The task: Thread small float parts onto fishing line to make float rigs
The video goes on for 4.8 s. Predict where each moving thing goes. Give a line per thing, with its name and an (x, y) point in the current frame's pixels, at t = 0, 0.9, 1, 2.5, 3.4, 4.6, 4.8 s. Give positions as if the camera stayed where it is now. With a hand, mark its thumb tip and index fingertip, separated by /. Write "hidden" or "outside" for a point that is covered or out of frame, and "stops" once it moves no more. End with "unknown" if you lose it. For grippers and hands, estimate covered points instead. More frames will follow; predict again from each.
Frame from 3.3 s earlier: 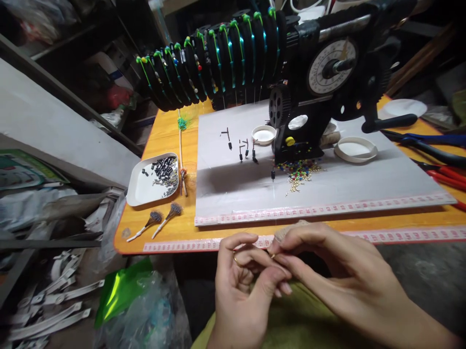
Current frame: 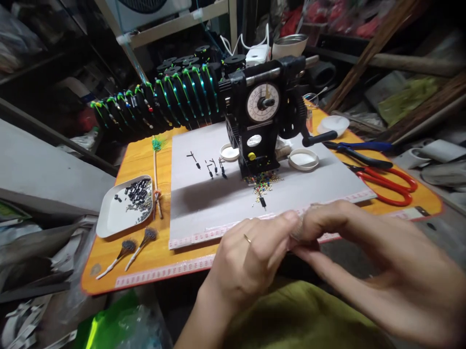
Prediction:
fishing line rig with black float holder: (262, 202) (234, 211) (247, 210) (236, 210) (223, 208) (229, 205) (230, 206)
left hand: (284, 242)/(298, 221) (252, 236)/(256, 249) (252, 237)/(256, 248) (251, 233)/(252, 239) (249, 231)/(249, 241) (245, 247)/(251, 244) (243, 241)/(247, 245)
right hand: (306, 247)/(304, 246) (294, 244)/(269, 239) (288, 244)/(270, 242) (264, 232)/(257, 236) (258, 233)/(252, 236) (262, 238)/(258, 243) (261, 236)/(253, 243)

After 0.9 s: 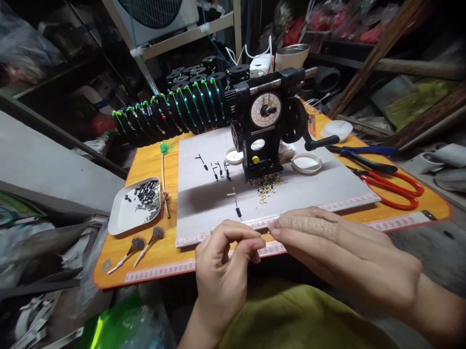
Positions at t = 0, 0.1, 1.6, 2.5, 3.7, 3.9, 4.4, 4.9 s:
fishing line rig with black float holder: (238, 210) (250, 209) (240, 209) (228, 207) (234, 205) (234, 205) (237, 211) (237, 211)
left hand: (255, 234)/(259, 245) (255, 235)/(259, 245) (255, 231)/(255, 236) (253, 229)/(252, 238) (249, 245)/(254, 241) (247, 239)/(250, 242) (253, 243)/(252, 247) (251, 244)/(249, 249)
right hand: (296, 243)/(271, 236) (290, 243)/(272, 239) (267, 230)/(260, 233) (261, 231)/(255, 233) (265, 236)/(261, 241) (264, 234)/(256, 240) (258, 240)/(254, 251) (267, 245)/(253, 242)

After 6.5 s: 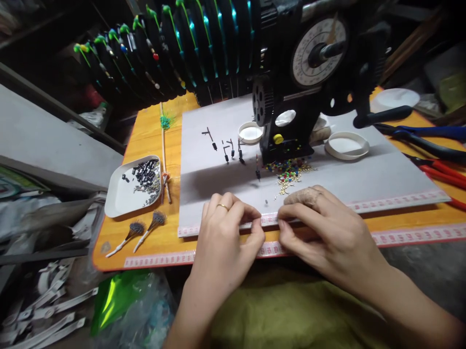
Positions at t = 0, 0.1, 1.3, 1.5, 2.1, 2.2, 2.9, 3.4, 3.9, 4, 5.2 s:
left hand: (251, 219)/(257, 224) (249, 219)/(255, 225) (240, 223)/(247, 229) (239, 224)/(246, 229) (239, 224)/(245, 227) (239, 224)/(245, 227) (238, 225)/(245, 229) (270, 231)/(274, 233) (253, 225)/(259, 226) (242, 222)/(249, 225) (241, 231)/(249, 234)
right hand: (284, 217)/(281, 222) (281, 217)/(278, 221) (281, 218)/(275, 222) (281, 218)/(276, 222) (281, 220)/(278, 224) (281, 220)/(278, 223) (286, 218)/(280, 221) (286, 219)/(283, 223) (286, 218)/(281, 223) (287, 218)/(282, 222) (295, 223)/(291, 225)

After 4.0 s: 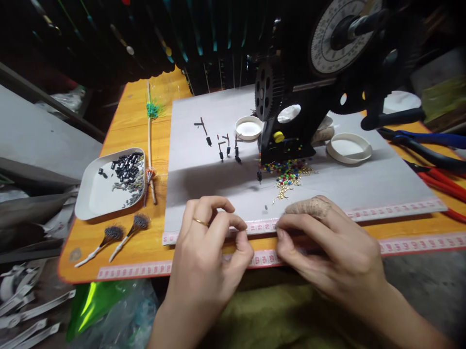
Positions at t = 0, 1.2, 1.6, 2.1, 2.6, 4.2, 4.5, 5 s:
red-handled scissors: (439, 182) (439, 182) (439, 182) (439, 182) (439, 182) hidden outside outside
fishing line rig with black float holder: (259, 176) (254, 178) (277, 204) (290, 205) (270, 215) (307, 221) (300, 222) (299, 221)
left hand: (236, 229)/(244, 234) (234, 240)/(244, 245) (285, 266)/(303, 251) (327, 217)/(329, 228) (324, 250)/(330, 263) (332, 260)/(364, 284) (317, 259)/(352, 288) (317, 261)/(350, 287)
right hand: (285, 225)/(280, 231) (294, 232)/(291, 236) (334, 285)/(332, 292) (361, 312)/(356, 319) (335, 317)/(339, 337) unknown

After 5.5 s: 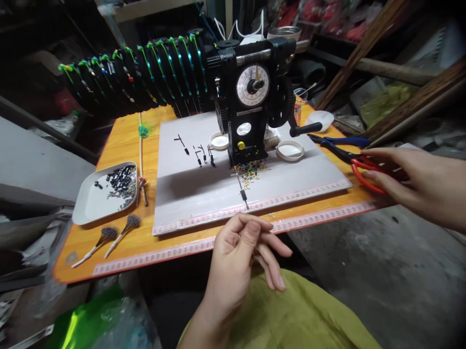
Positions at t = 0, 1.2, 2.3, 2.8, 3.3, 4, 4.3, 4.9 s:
red-handled scissors: (364, 167) (340, 167) stops
fishing line rig with black float holder: (243, 195) (245, 195) (207, 215) hidden hidden (214, 192) stops
small grey tube float part: hidden hidden hidden hidden (119, 203) (203, 259) (199, 266) (203, 269)
left hand: (254, 217)/(267, 233) (244, 232)/(256, 231) (204, 248)/(222, 249) (126, 261)/(148, 258) (121, 206)/(122, 209) (201, 255)/(201, 254) (196, 264)/(203, 265) (199, 267)/(205, 270)
right hand: (361, 174)/(357, 162) (237, 189)/(243, 199) (252, 219)/(231, 213) unknown

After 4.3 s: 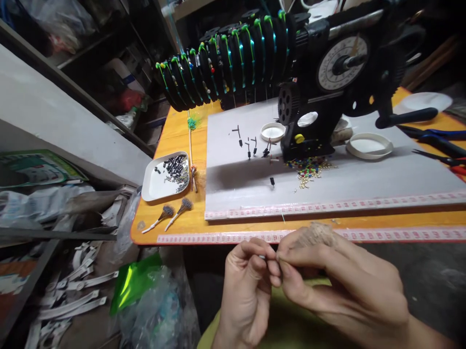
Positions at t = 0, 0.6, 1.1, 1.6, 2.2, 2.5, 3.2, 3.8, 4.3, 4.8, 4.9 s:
fishing line rig with black float holder: (272, 180) (273, 183) (270, 184) (271, 182) (275, 179) (262, 181) (268, 178) (270, 185) (269, 182) (276, 180) (271, 182)
small grey tube float part: (263, 257) (266, 260) (266, 261) (268, 261) (272, 248) (258, 244) hidden hidden hidden hidden hidden
tiny gold bead: hidden hidden hidden hidden hidden (295, 190) (320, 237) (299, 259) (299, 267) (303, 274) hidden
left hand: (264, 254)/(264, 257) (266, 258)/(267, 262) (267, 257)/(265, 261) (272, 266)/(268, 262) (267, 294)/(278, 292) (246, 270)/(248, 271) (278, 251)/(279, 251) (299, 269)/(277, 239) (289, 273)/(274, 245) (304, 287)/(291, 260) (307, 281)/(306, 267)
right hand: (282, 258)/(283, 269) (285, 262)/(282, 269) (286, 262)/(281, 271) (283, 262)/(278, 272) (301, 217)/(291, 215) (305, 198)/(297, 190) (328, 241)/(321, 235) (307, 260)/(305, 247) (321, 277)/(303, 266) (314, 267)/(307, 281) (323, 268)/(318, 283)

